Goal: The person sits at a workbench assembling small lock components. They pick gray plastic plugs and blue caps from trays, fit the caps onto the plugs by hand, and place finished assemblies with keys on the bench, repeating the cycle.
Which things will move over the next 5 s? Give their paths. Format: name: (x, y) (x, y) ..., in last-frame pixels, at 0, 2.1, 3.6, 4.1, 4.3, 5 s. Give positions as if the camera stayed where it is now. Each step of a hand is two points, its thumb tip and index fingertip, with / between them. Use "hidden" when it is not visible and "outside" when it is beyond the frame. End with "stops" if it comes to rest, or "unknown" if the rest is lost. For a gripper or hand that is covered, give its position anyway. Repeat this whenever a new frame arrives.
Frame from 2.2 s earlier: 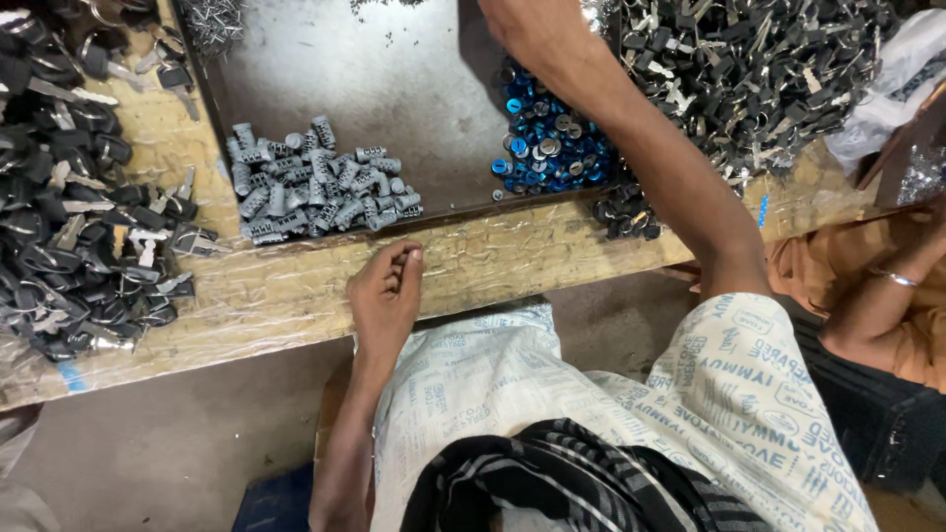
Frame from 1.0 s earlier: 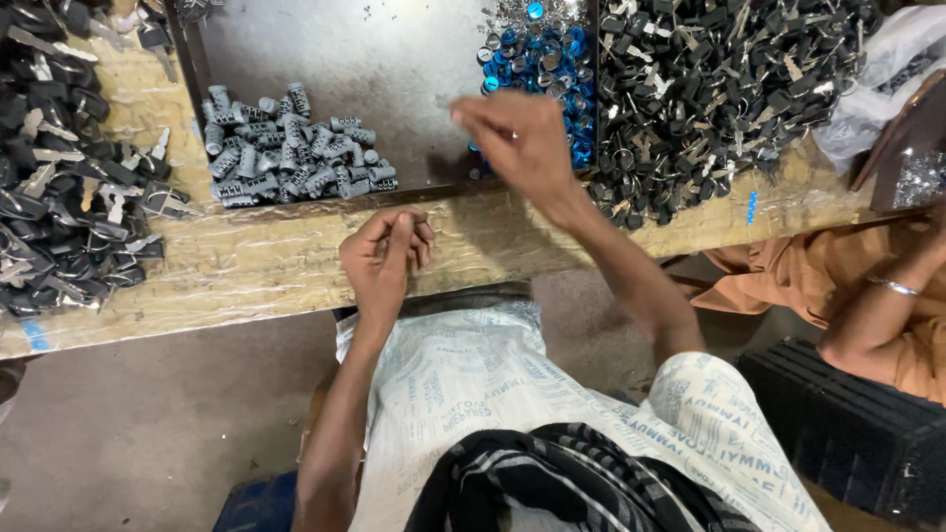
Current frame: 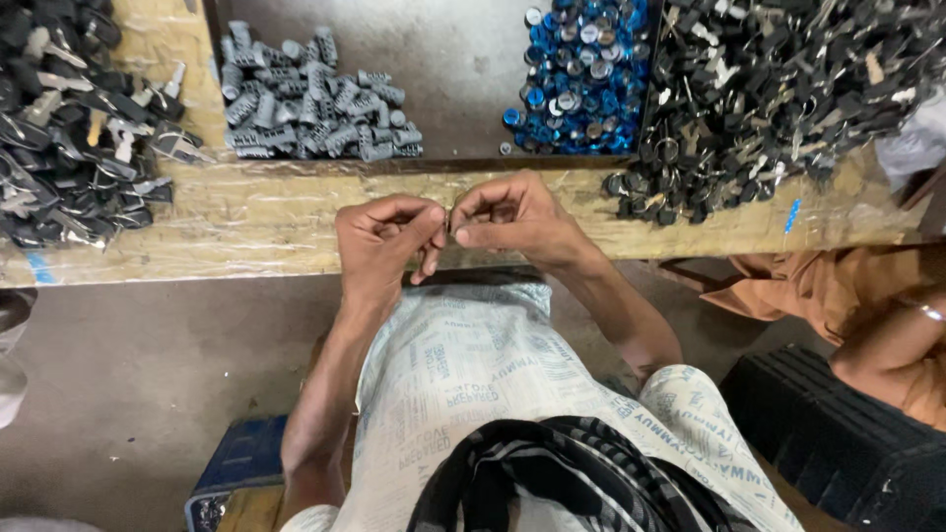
gray plastic lock plug: hidden hidden hidden (444, 76) (464, 145) (480, 268)
left hand: (435, 215)/(440, 215) (400, 186)/(406, 189) (423, 238)/(431, 233) (401, 199)/(410, 203) (409, 203)/(421, 211) (464, 268)/(465, 273)

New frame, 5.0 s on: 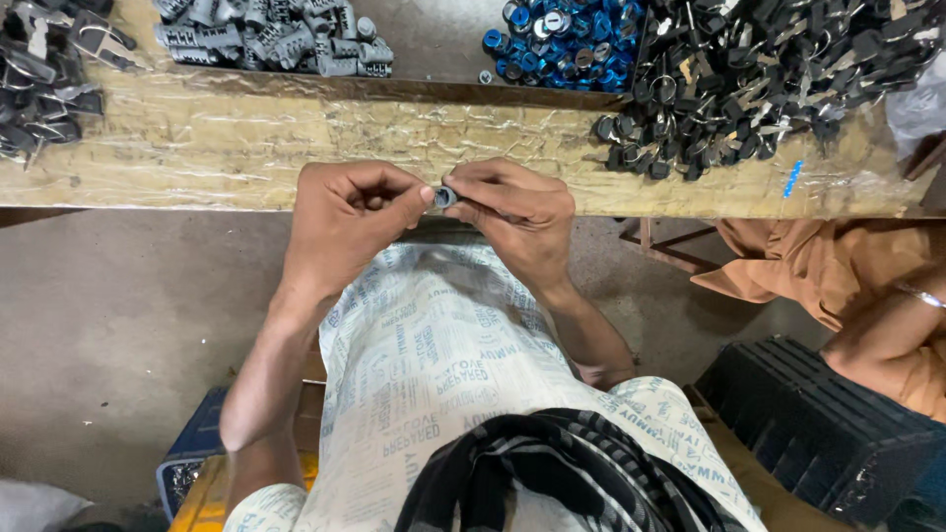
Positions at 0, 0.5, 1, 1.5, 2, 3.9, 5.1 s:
gray plastic lock plug: (443, 197) (440, 195) (427, 192) (421, 203) (419, 193) (379, 121) (439, 216)
left hand: (425, 195)/(427, 202) (424, 189)/(417, 193) (410, 182)/(404, 193) (410, 198)/(401, 205) (417, 181)/(411, 174) (373, 117)/(372, 107) (438, 205)/(428, 196)
right hand: (449, 211)/(450, 180) (446, 211)/(445, 182) (429, 206)/(437, 179) (428, 218)/(431, 190) (408, 213)/(425, 175) unknown

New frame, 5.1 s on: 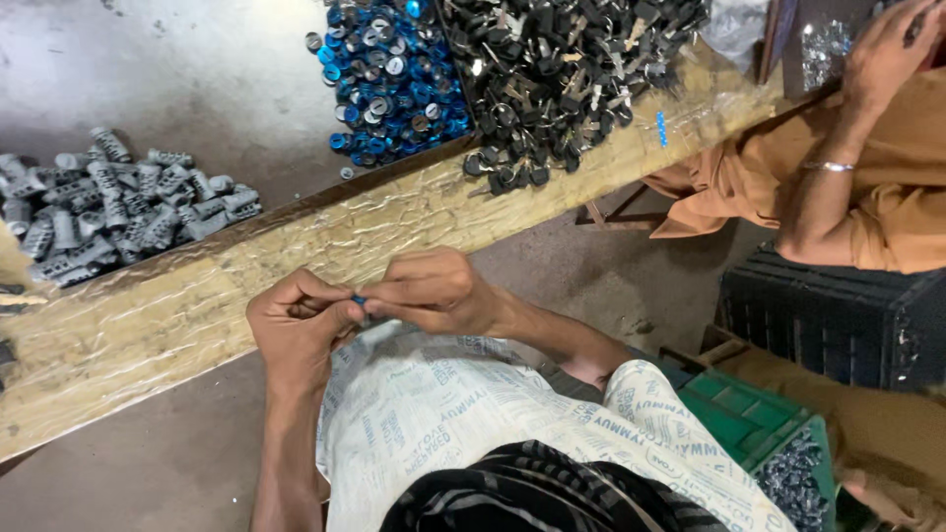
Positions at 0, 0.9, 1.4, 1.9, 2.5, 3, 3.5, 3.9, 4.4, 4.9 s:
gray plastic lock plug: (359, 306) (279, 256) (282, 250) (280, 251) (286, 251) (282, 257) (282, 260) (264, 275) hidden hidden
blue lock cap: (359, 299) (279, 254) (282, 249) (280, 248) (286, 248) (282, 254) (282, 259) (261, 274) hidden hidden
bunch of black-headed keys: hidden hidden hidden (576, 104) (512, 154) (405, 191) (395, 193) (354, 251) (405, 251) (372, 243)
left hand: (358, 295)/(345, 291) (287, 244)/(291, 237) (294, 235)/(290, 235) (289, 239)/(289, 238) (296, 237)/(297, 238) (294, 243)/(293, 245) (293, 247)/(290, 246) (271, 268)/(283, 268) (310, 298)/(306, 300) (314, 288)/(319, 283)
right hand: (375, 306)/(365, 292) (618, 128)/(640, 99) unknown

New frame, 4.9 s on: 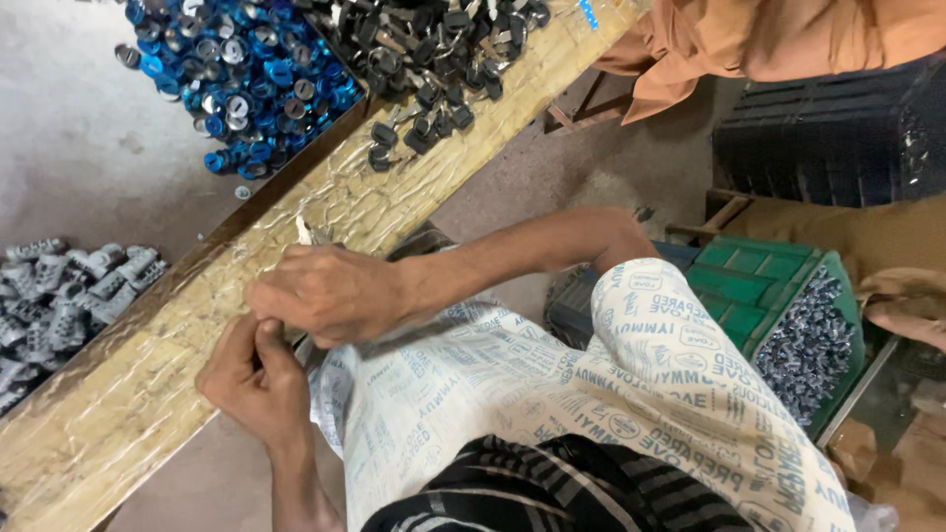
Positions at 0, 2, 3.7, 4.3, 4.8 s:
bunch of black-headed keys: (307, 248) (200, 284) stops
left hand: (266, 315)/(270, 308) (176, 287)/(192, 278) (169, 287)/(182, 281) (231, 295)/(242, 289) (214, 294)/(219, 297)
right hand: (278, 322)/(269, 310) (108, 32)/(96, 11) unknown

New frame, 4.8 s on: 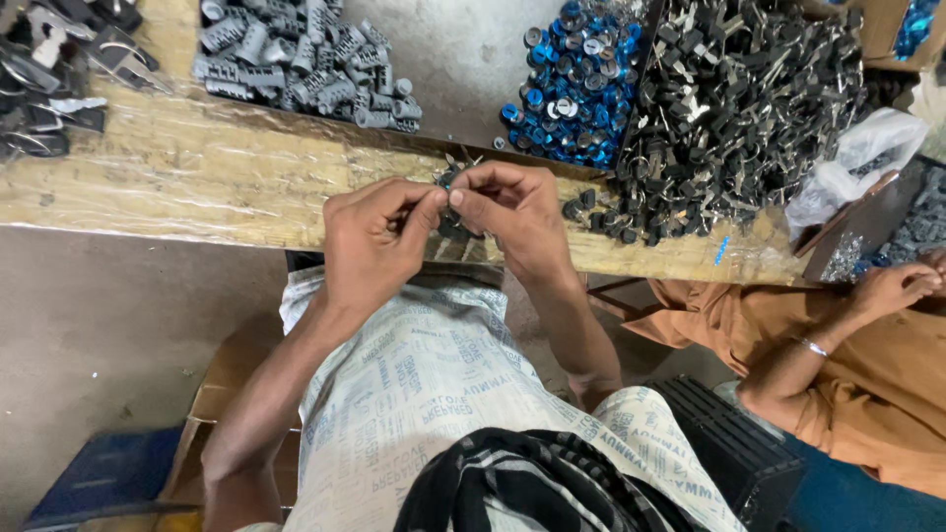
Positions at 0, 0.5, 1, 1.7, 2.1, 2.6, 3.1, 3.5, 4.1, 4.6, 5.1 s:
left hand: (439, 195)/(434, 199) (394, 161)/(399, 163) (385, 160)/(391, 164) (426, 191)/(443, 190) (467, 169)/(483, 168) (448, 185)/(461, 183) (401, 190)/(409, 191) (363, 161)/(376, 173) (431, 193)/(437, 210) (445, 210)/(446, 220) (441, 208)/(434, 213)
right hand: (456, 198)/(454, 191) outside (371, 0)/outside (446, 202)/(457, 199) (483, 175)/(488, 178) (468, 193)/(475, 180) (423, 189)/(420, 176) (436, 69)/(446, 63) (461, 216)/(462, 190) (455, 234)/(471, 202) (455, 221)/(470, 197)

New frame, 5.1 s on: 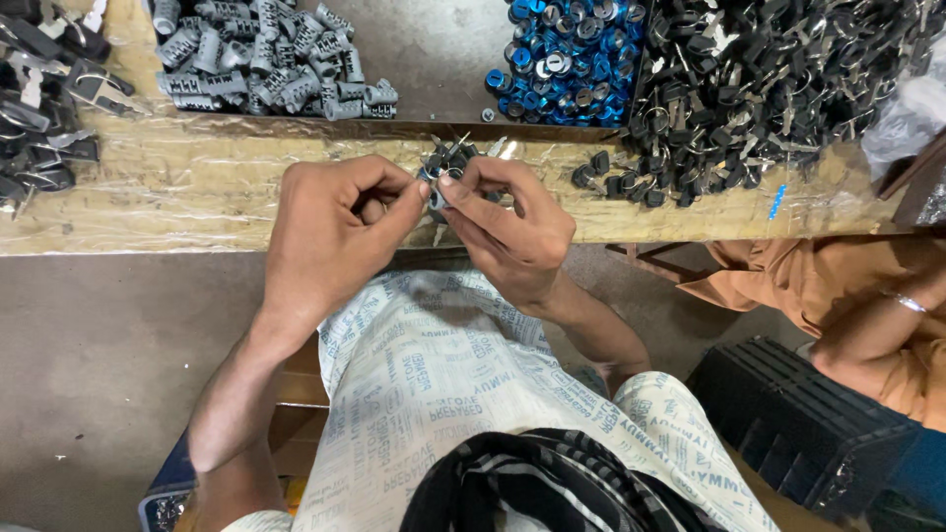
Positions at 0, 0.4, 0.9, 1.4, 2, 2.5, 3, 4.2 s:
gray plastic lock plug: (418, 183) (418, 183) (418, 183) (418, 183) (418, 183) (418, 183) (418, 183) (537, 265)
bunch of black-headed keys: (455, 166) (455, 166) (455, 166) (455, 166) (455, 166) (455, 166) (455, 166) (539, 239)
gray plastic lock plug: (436, 194) (426, 191) (328, 160) (316, 152) (324, 152) (448, 271) (420, 231) (402, 205)
blue lock cap: hidden hidden hidden hidden hidden (449, 264) (421, 225) (403, 198)
left hand: (419, 192)/(414, 198) (423, 191)/(411, 184) (322, 149)/(318, 147) (307, 146)/(300, 143) (323, 147)/(316, 141) (447, 259)/(440, 246) (422, 233)/(436, 222) (412, 203)/(412, 185)
right hand: (439, 204)/(444, 177) (428, 206)/(435, 176) (506, 74)/(509, 75) outside (454, 14)/(464, 1) (455, 272)/(455, 248) (438, 255)/(436, 227) (571, 219)/(537, 223)

